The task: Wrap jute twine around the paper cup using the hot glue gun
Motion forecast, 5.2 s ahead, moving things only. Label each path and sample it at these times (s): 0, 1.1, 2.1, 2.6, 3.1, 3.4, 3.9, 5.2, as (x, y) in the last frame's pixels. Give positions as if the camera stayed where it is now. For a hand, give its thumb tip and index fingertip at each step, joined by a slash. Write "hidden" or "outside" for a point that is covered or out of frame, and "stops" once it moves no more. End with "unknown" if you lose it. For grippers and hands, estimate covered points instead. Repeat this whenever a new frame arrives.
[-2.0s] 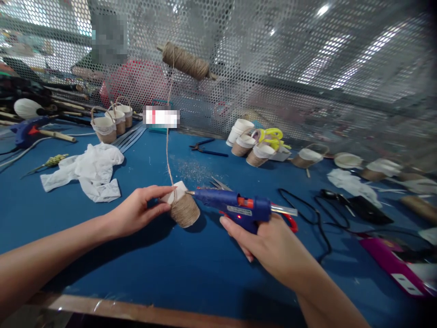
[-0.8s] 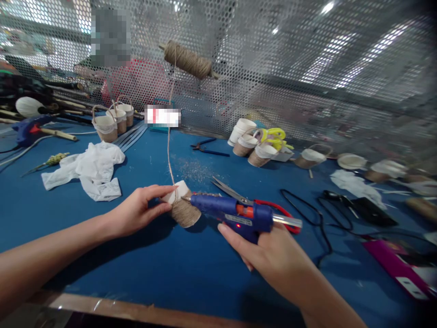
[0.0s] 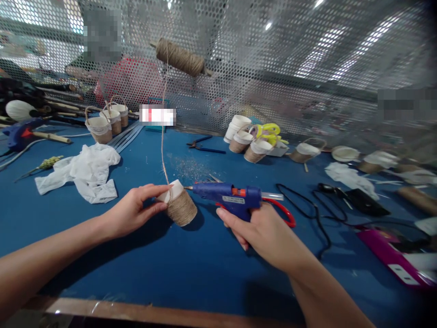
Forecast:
twine-wrapped paper cup: (180, 204) (179, 204) (179, 205) (180, 204) (179, 204) (179, 204) (179, 204) (186, 219)
blue hot glue gun: (231, 198) (235, 202) (233, 201) (233, 200) (228, 194) (236, 174) (229, 171) (233, 176)
jute twine strand: (163, 146) (163, 147) (162, 146) (162, 145) (162, 144) (162, 143) (161, 138) (192, 136)
left hand: (167, 203)/(176, 191) (167, 204)/(175, 190) (168, 204)/(178, 189) (168, 203)/(177, 190) (167, 203)/(175, 189) (166, 203)/(172, 191) (166, 202)/(171, 197) (172, 213)/(179, 208)

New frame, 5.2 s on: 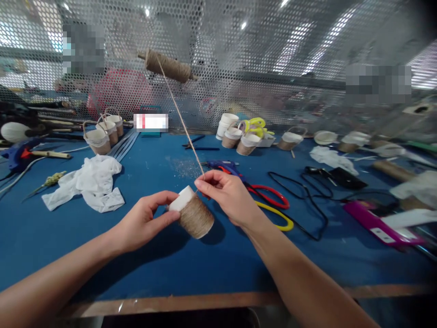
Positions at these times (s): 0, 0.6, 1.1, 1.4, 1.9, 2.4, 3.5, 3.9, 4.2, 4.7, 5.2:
twine-wrapped paper cup: (193, 214) (194, 210) (192, 208) (193, 210) (192, 209) (182, 215) (185, 220) (189, 228) (192, 245) (190, 272) (186, 217)
jute twine strand: (189, 138) (188, 140) (191, 143) (187, 145) (185, 143) (177, 147) (171, 147) (173, 140) (171, 139) (167, 166) (166, 144)
left hand: (180, 211)/(185, 205) (178, 212)/(182, 204) (176, 210)/(182, 204) (177, 212)/(182, 203) (184, 217)/(184, 207) (182, 206)/(177, 214) (182, 208)/(172, 215) (187, 213)/(174, 219) (189, 229)/(181, 229) (186, 261)/(179, 253) (179, 205)/(169, 212)
right hand: (194, 182)/(196, 183) (193, 179)/(196, 187) (199, 177)/(197, 185) (195, 179)/(197, 189) (194, 180)/(196, 190) (183, 194)/(185, 200) (183, 179)/(184, 185) (160, 98)/(159, 112) (166, 163)/(166, 160) (181, 215)/(169, 211) (229, 160)/(230, 156)

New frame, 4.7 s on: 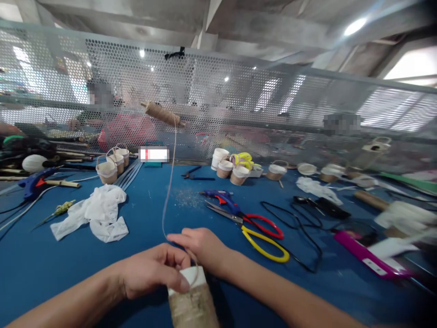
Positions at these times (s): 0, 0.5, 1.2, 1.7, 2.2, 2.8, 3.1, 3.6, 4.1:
twine-wrapped paper cup: (192, 302) (186, 247) (188, 240) stops
blue hot glue gun: (225, 200) (226, 200) (233, 192) (236, 234) (237, 242) (236, 245) (236, 238) stops
jute twine strand: (168, 196) (169, 179) (168, 181) (167, 185) stops
left hand: (188, 290)/(181, 283) (180, 234)/(171, 242) (182, 235)/(175, 244) (179, 233)/(176, 243) (180, 234)/(177, 246) (181, 235)/(177, 246) (180, 235)/(179, 246) stops
right hand: (180, 247)/(169, 242) (222, 191)/(223, 188) (223, 202)/(223, 202) (220, 244)/(229, 256) (224, 253)/(240, 280) (223, 254)/(225, 266) (225, 251)/(246, 277) (224, 249)/(245, 276) (224, 251)/(249, 280)

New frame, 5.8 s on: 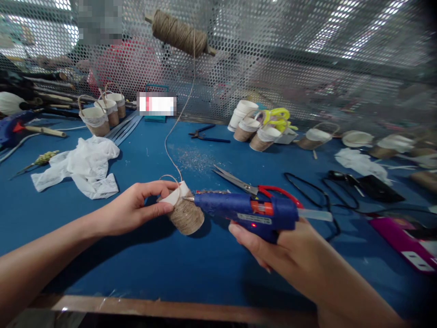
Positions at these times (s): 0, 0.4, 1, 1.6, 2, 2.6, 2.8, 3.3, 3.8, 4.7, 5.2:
twine-wrapped paper cup: (184, 210) (183, 210) (184, 209) (184, 210) (184, 211) (184, 210) (184, 211) (184, 211) (184, 211) (187, 217) (188, 222)
blue hot glue gun: (253, 213) (247, 221) (251, 204) (252, 210) (249, 199) (250, 212) (252, 201) (250, 185) (237, 154) (233, 163) (233, 163)
right hand: (233, 228)/(257, 262) (228, 234)/(256, 269) (229, 215)/(267, 252) (231, 224)/(263, 258) (229, 211)/(246, 234) (229, 226)/(256, 256) (230, 215)/(254, 241) (230, 198)/(235, 213) (232, 153)/(234, 153) (191, 179)/(198, 181) (200, 184)/(204, 189)

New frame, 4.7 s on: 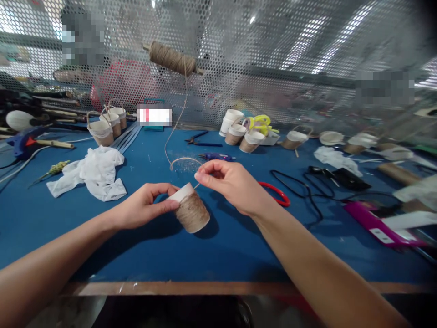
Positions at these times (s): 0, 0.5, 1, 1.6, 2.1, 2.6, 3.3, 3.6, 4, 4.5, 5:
twine-wrapped paper cup: (190, 209) (191, 213) (192, 215) (194, 216) (195, 214) (193, 210) (192, 208) (192, 209) (192, 209) (192, 205) (196, 201)
jute twine strand: (166, 148) (167, 149) (169, 149) (170, 147) (169, 148) (166, 148) (168, 156) (169, 157) (168, 159) (165, 160) (166, 153)
left hand: (180, 202)/(179, 207) (180, 205)/(181, 210) (181, 208)/(179, 215) (181, 209)/(177, 217) (180, 208)/(180, 215) (186, 214)/(187, 205) (191, 212)/(183, 215) (192, 212)/(184, 215) (192, 210)/(190, 213) (189, 206)/(183, 212) (188, 204)/(183, 214)
right hand: (192, 177)/(197, 178) (199, 180)/(203, 185) (196, 183)/(200, 190) (195, 184)/(200, 194) (196, 180)/(199, 195) (197, 181)/(202, 193) (194, 187)/(192, 191) (192, 188)/(190, 190) (190, 192)/(193, 197) (190, 199)/(182, 204) (223, 159)/(223, 156)

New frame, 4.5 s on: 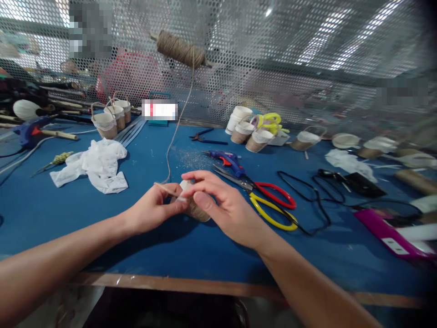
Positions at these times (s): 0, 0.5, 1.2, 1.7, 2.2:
twine-wrapped paper cup: (193, 202) (198, 198) (194, 193) (191, 193) (190, 193)
blue hot glue gun: (229, 161) (228, 161) (239, 169) (249, 194) (243, 201)
left hand: (191, 203)/(184, 209) (189, 200)/(184, 211) (185, 195)/(184, 201) stops
right hand: (192, 196)/(184, 201) (228, 157)/(228, 155) (227, 184)/(228, 188) (236, 201)/(232, 209) (230, 203)/(226, 209)

